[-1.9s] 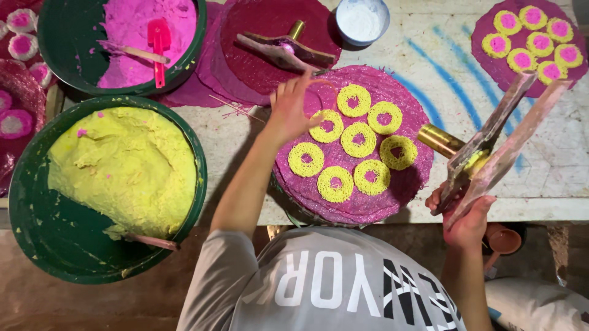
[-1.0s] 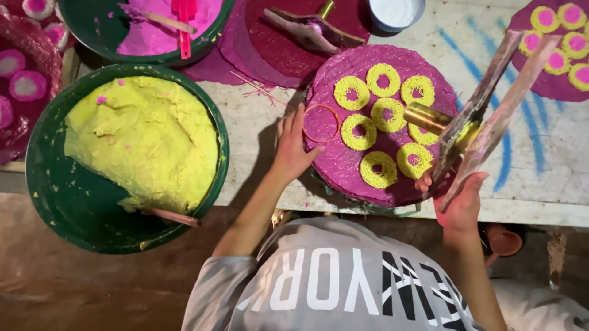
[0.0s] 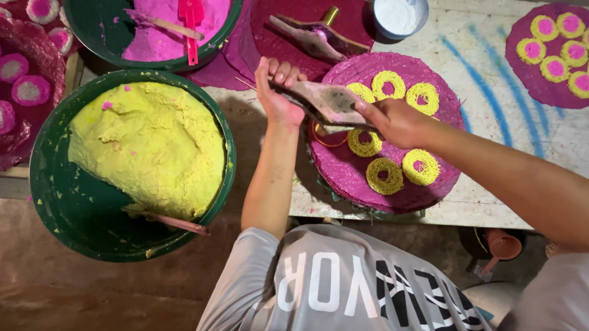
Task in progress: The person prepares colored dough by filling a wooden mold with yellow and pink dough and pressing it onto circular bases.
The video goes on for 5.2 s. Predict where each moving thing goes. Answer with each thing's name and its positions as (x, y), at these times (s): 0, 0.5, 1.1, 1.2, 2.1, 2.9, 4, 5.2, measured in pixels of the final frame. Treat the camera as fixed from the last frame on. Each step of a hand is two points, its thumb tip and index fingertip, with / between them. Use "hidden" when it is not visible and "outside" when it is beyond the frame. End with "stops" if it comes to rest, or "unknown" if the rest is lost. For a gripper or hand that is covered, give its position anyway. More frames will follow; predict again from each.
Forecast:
wooden brass press for yellow dough: (329, 106) (342, 98) (366, 97) (379, 95) (480, 150) (498, 157) (493, 152) (484, 148)
orange plastic ring: (330, 130) (330, 130) (330, 130) (330, 130) (331, 129) (326, 130) (324, 130) (319, 124)
left hand: (262, 61)/(272, 76) (278, 57)/(285, 73) (307, 57)/(318, 57) (327, 87)/(334, 80) (328, 147)/(340, 125) (339, 119)/(341, 119) (324, 137)/(337, 119) (324, 143)/(310, 97)
right hand: (359, 107)/(378, 133) (367, 101)/(377, 117) (397, 98)/(404, 122) (411, 103)/(414, 128) (497, 184)/(449, 185) (509, 195)/(458, 194) (504, 191)/(454, 190) (497, 184)/(448, 187)

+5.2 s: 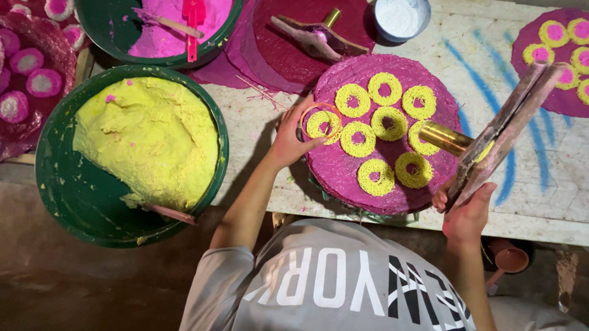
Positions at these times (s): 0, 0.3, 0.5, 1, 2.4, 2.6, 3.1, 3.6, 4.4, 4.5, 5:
wooden brass press for yellow dough: (486, 150) (485, 149) (485, 149) (486, 151) (482, 145) (462, 128) (348, 256) (217, 245) (134, 151) (134, 151) (123, 133)
orange plastic ring: (320, 124) (319, 128) (323, 128) (324, 127) (298, 111) (293, 85) (273, 84) stops
yellow dough ring: (323, 127) (323, 127) (324, 127) (324, 126) (316, 135) (316, 135) (316, 135) (316, 135) (320, 121) (319, 123) (170, 107)
left hand: (324, 142)/(311, 97) (326, 152)/(319, 113) (334, 147)/(333, 125) (332, 145)/(316, 106) (287, 115)/(285, 115) (306, 98)/(293, 65) (327, 237)/(333, 224) (187, 220)/(190, 213) (159, 172)/(154, 159) (160, 169)/(157, 159) (151, 139)/(97, 103)
right hand: (498, 186)/(449, 190) (498, 185)/(449, 187) (497, 184)/(448, 186) (500, 189)/(450, 190) (498, 182)/(448, 184) (469, 170)/(440, 166) (390, 276)/(379, 222) (271, 265)/(278, 237) (314, 140)/(317, 105) (319, 134)/(319, 114) (209, 118)/(185, 91)

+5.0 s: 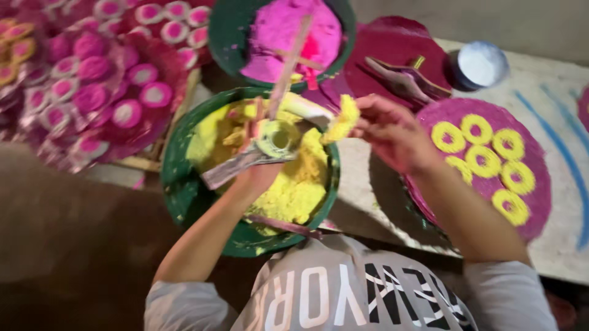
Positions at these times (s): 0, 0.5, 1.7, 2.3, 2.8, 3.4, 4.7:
wooden brass press for yellow dough: (278, 136) (258, 148) (254, 101) (280, 92) (285, 97) (276, 114) (268, 109)
wooden-handled dough knife: (281, 225) (281, 225) (362, 159) (338, 125) (331, 134) (362, 113) (301, 107)
left hand: (295, 146)/(270, 109) (276, 161)/(263, 130) (255, 107)/(235, 75) (284, 88)/(268, 55) (277, 92)/(266, 53) (296, 123)/(289, 96) (293, 116)/(262, 76)
right hand: (370, 134)/(357, 109) (304, 102)/(297, 86) (370, 168)/(356, 163) (341, 139)/(339, 119) (340, 147)/(336, 128) (371, 120)/(358, 102) (324, 134)/(310, 100)

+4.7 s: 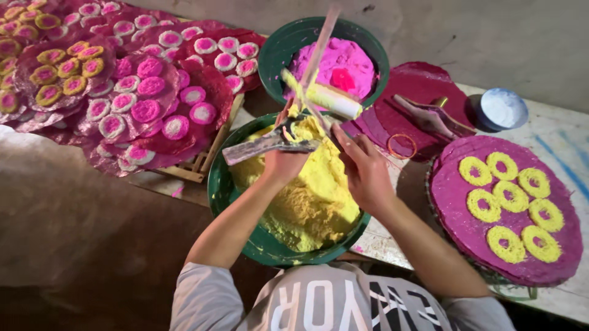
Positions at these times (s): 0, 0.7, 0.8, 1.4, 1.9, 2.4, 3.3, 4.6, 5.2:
wooden brass press for yellow dough: (293, 131) (294, 117) (293, 114) (304, 130) (310, 152) (304, 148) (284, 129) (287, 123) (326, 182)
wooden-handled dough knife: (329, 131) (337, 161) (342, 167) (350, 155) (401, 156) (394, 161) (324, 169) (331, 142) (280, 223)
left hand: (315, 140)/(291, 101) (299, 124)/(294, 96) (300, 128)/(293, 97) (307, 133)/(279, 94) (327, 165)/(317, 125) (316, 162)/(310, 124) (283, 125)/(282, 104) (303, 154)/(301, 149) (309, 222)/(325, 198)
right hand: (344, 158)/(335, 125) (348, 179)/(341, 156) (358, 179)/(351, 156) (354, 166)/(347, 150) (352, 168)/(342, 152) (342, 165)/(341, 158) (330, 181)/(327, 165) (325, 137)/(322, 123) (410, 156)/(377, 104)

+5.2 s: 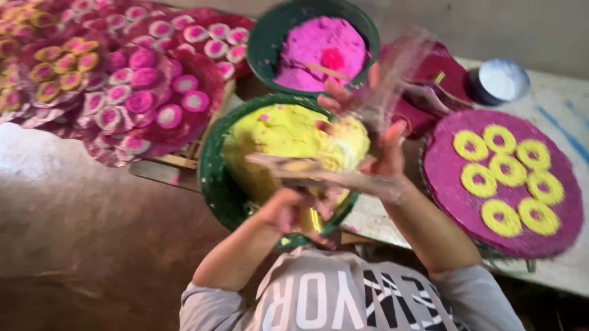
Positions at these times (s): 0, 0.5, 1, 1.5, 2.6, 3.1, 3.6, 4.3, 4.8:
wooden brass press for yellow dough: (322, 165) (453, 246) (484, 229) (492, 230) (492, 229) (504, 176) outside (529, 163) (481, 112)
orange plastic ring: (408, 127) (408, 127) (408, 127) (408, 127) (408, 127) (408, 127) (399, 131) (436, 158) (436, 158)
left hand: (309, 206)/(326, 182) (403, 268)/(427, 229) (445, 260)/(449, 238) (448, 258)/(452, 235) (444, 246)/(460, 223) (450, 179)/(465, 159) (384, 130)/(379, 129) (430, 124)/(432, 117) (394, 98)/(409, 104)
right hand: (404, 134)/(371, 80) outside/(581, 140) outside outside (505, 244)/(503, 194) (498, 249)/(492, 212) outside (552, 225)/(507, 208) (501, 147)/(499, 186)

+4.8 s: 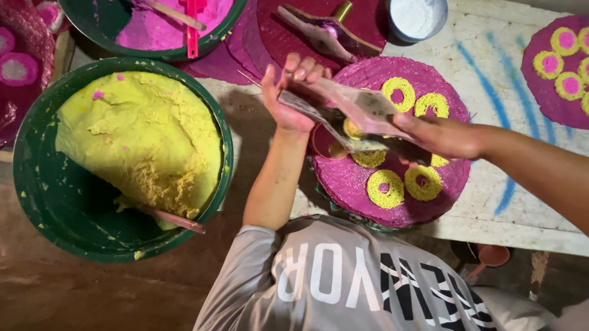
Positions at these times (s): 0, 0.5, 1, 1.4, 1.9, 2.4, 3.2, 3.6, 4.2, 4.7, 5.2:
wooden brass press for yellow dough: (361, 118) (348, 122) (335, 125) (421, 114) (498, 154) (525, 162) (505, 168) stops
wooden brass press for pink dough: (329, 33) (329, 33) (329, 33) (329, 33) (329, 33) (329, 33) (299, 46) (318, 5) (341, 136) (337, 134) (388, 138)
orange plastic ring: (329, 141) (329, 141) (329, 141) (325, 143) (327, 148) (248, 158) (250, 187) (257, 172) stops
left hand: (269, 65)/(289, 73) (271, 76)/(288, 84) (255, 68)/(278, 78) (335, 127)/(313, 87) (331, 165)/(317, 118) (263, 167)/(226, 134) (266, 182)/(243, 157) (269, 113)/(249, 78) (256, 60)/(286, 75) (247, 56)/(285, 73) (316, 68)/(334, 82)
right hand: (396, 117)/(396, 153) (384, 126)/(397, 160) (371, 131)/(376, 154) (463, 128)/(440, 153) (527, 193)/(455, 167) (501, 174)/(506, 188) (325, 64)/(329, 42) (353, 26)/(354, 52) (373, 127)/(379, 148) (365, 130)/(365, 133) (404, 140)/(401, 143)

